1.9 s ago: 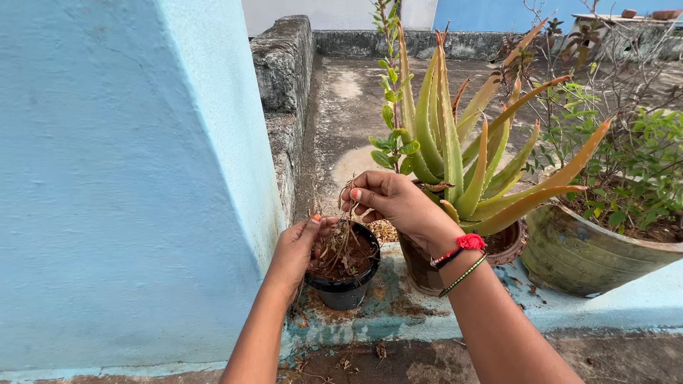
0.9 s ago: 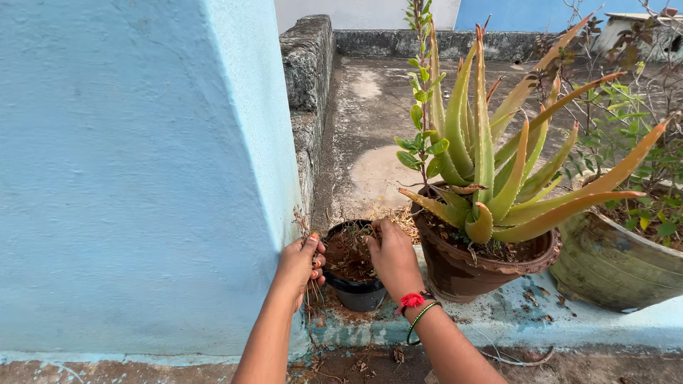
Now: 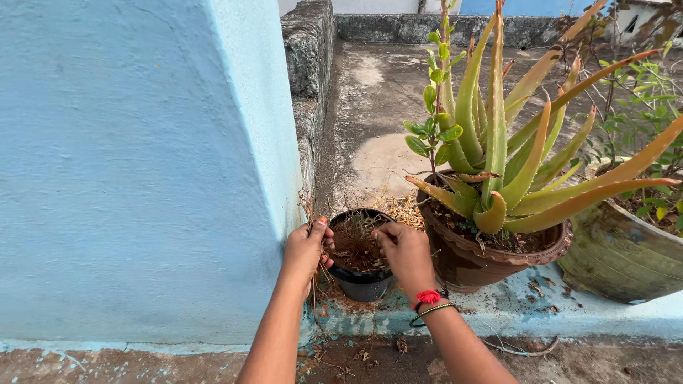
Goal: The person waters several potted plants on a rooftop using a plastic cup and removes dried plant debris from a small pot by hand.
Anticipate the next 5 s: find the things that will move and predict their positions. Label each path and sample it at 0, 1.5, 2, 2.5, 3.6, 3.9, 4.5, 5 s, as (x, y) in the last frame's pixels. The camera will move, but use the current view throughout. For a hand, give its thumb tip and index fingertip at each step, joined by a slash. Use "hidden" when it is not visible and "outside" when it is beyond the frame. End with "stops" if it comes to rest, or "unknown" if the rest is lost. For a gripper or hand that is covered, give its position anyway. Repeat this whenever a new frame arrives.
bunch of dried plant stems: (317, 247) (321, 234) (324, 218) (364, 206) (317, 226) (313, 240) (317, 240) (329, 215)
left hand: (322, 220)/(330, 237) (326, 209)/(335, 225) (335, 199)/(344, 210) (380, 192)/(388, 201) (326, 203)/(337, 213) (318, 217)/(326, 222) (321, 218)/(331, 222) (340, 212)/(345, 216)
right hand: (376, 233)/(378, 233) (416, 257)/(420, 254) (445, 228)/(436, 231) (512, 216)/(496, 222) (431, 217)/(415, 211) (363, 252)/(380, 234) (372, 245)/(375, 240) (391, 223)/(384, 225)

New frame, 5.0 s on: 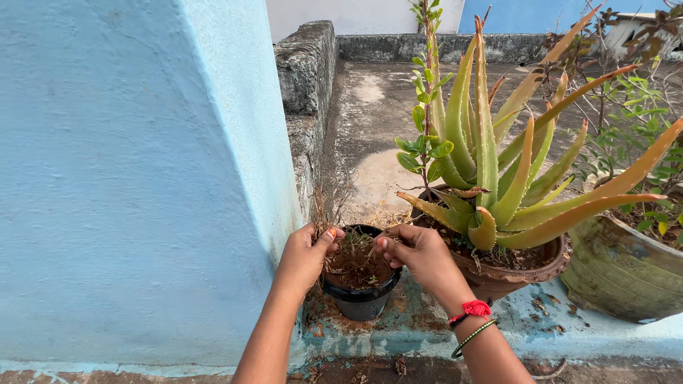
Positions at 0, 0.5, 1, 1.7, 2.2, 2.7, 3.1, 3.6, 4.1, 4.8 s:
bunch of dried plant stems: (323, 233) (348, 252) (340, 247) (356, 222) (357, 226) (353, 228) (349, 225) (353, 227) (355, 231) (354, 249)
left hand: (334, 230)/(339, 234) (364, 249)/(370, 248) (354, 236)/(362, 244) (380, 224)/(379, 224) (376, 228)/(378, 233) (374, 232)/(374, 233) (370, 230)/(370, 231) (376, 233)/(374, 236) (375, 243)/(373, 243) (375, 249)/(374, 251)
right hand: (385, 241)/(379, 243) (386, 248)/(378, 232) (399, 241)/(392, 217) (404, 232)/(392, 229) (400, 231)/(388, 235) (392, 234)/(387, 230) (385, 234)/(381, 228) (388, 240)/(383, 241) (390, 245)/(385, 246) (388, 252)/(384, 249)

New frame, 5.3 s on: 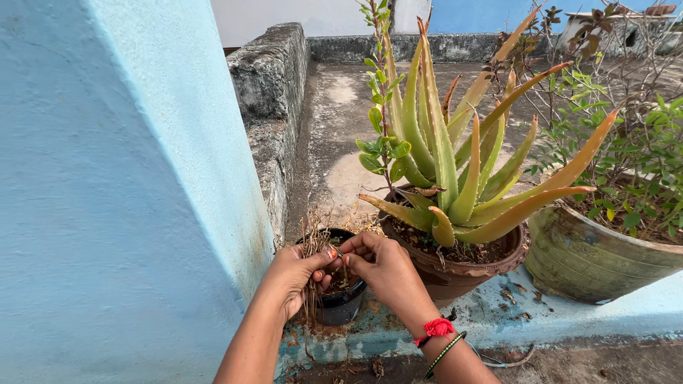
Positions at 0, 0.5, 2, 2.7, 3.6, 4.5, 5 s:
bunch of dried plant stems: (313, 261) (296, 255) (334, 281) (307, 260) (290, 258) (304, 261) (297, 239)
left hand: (330, 251)/(330, 254) (319, 245)/(317, 245) (357, 280)/(359, 286) (327, 244)/(329, 250) (303, 248)/(296, 245) (314, 253)/(319, 248) (307, 245)/(288, 239)
right hand: (350, 257)/(345, 252) (343, 251)/(340, 243) outside (392, 320)/(385, 315) (316, 269)/(313, 240) (323, 259)/(334, 253) (355, 227)/(351, 222)

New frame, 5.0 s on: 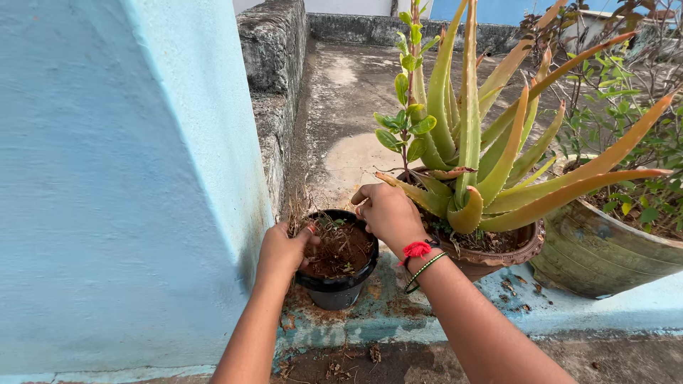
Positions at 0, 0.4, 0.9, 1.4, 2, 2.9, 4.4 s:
bunch of dried plant stems: (298, 222) (284, 225) (308, 227) (331, 214) (343, 218) (277, 204) (311, 201)
left hand: (309, 228)/(287, 221) (295, 229)/(294, 231) (316, 239)/(316, 239) (351, 228)/(352, 221) (360, 239)/(353, 236) (298, 210)/(301, 216) (332, 201)/(334, 207)
right hand: (363, 210)/(358, 205) (355, 236)/(349, 226) (337, 227)/(334, 226) (357, 220)/(353, 214) (376, 240)/(368, 228) (269, 372)/(268, 370) (441, 374)/(433, 374)

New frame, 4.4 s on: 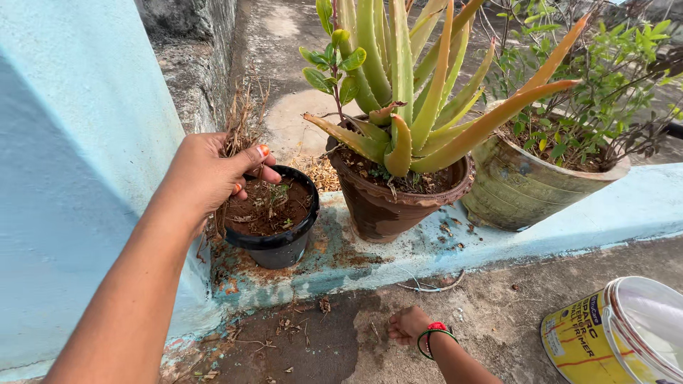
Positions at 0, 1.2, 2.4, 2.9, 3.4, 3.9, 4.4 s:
bunch of dried plant stems: (237, 149) (221, 150) (189, 179) (89, 91) outside (225, 178) (266, 192)
left hand: (262, 148)/(266, 156) (245, 133)/(251, 142) (205, 145)/(220, 170) (110, 37)/(144, 66) outside (252, 162)/(267, 153) (274, 160)/(293, 167)
right hand: (396, 319)/(389, 321) (305, 318)/(306, 296) (377, 317)/(379, 310) (280, 226)/(293, 175) (270, 195)/(262, 211) (312, 183)/(301, 198) (305, 211)/(297, 209)

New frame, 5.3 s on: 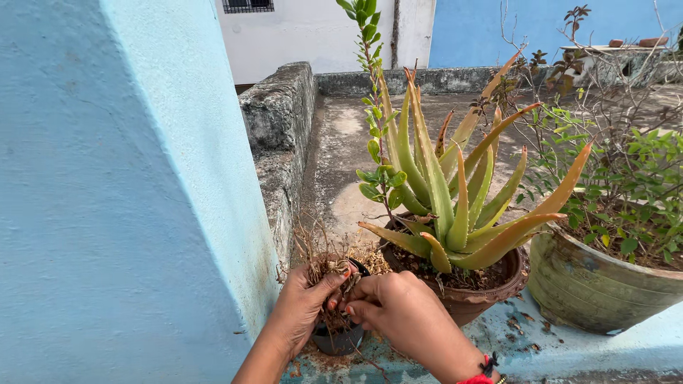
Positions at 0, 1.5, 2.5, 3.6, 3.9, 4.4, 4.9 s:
bunch of dried plant stems: (331, 284) (333, 302) (335, 310) (348, 288) (345, 299) outside hidden
left hand: (343, 272)/(352, 269) (346, 306)/(354, 309) (342, 281)/(354, 289) (350, 295)/(356, 278) (356, 308)/(361, 293) outside (293, 354)/(294, 371)
right hand: (353, 311)/(354, 305) (367, 278)/(355, 273) outside (361, 309)/(361, 291) (358, 303)/(362, 298) outside (320, 314)/(316, 283)

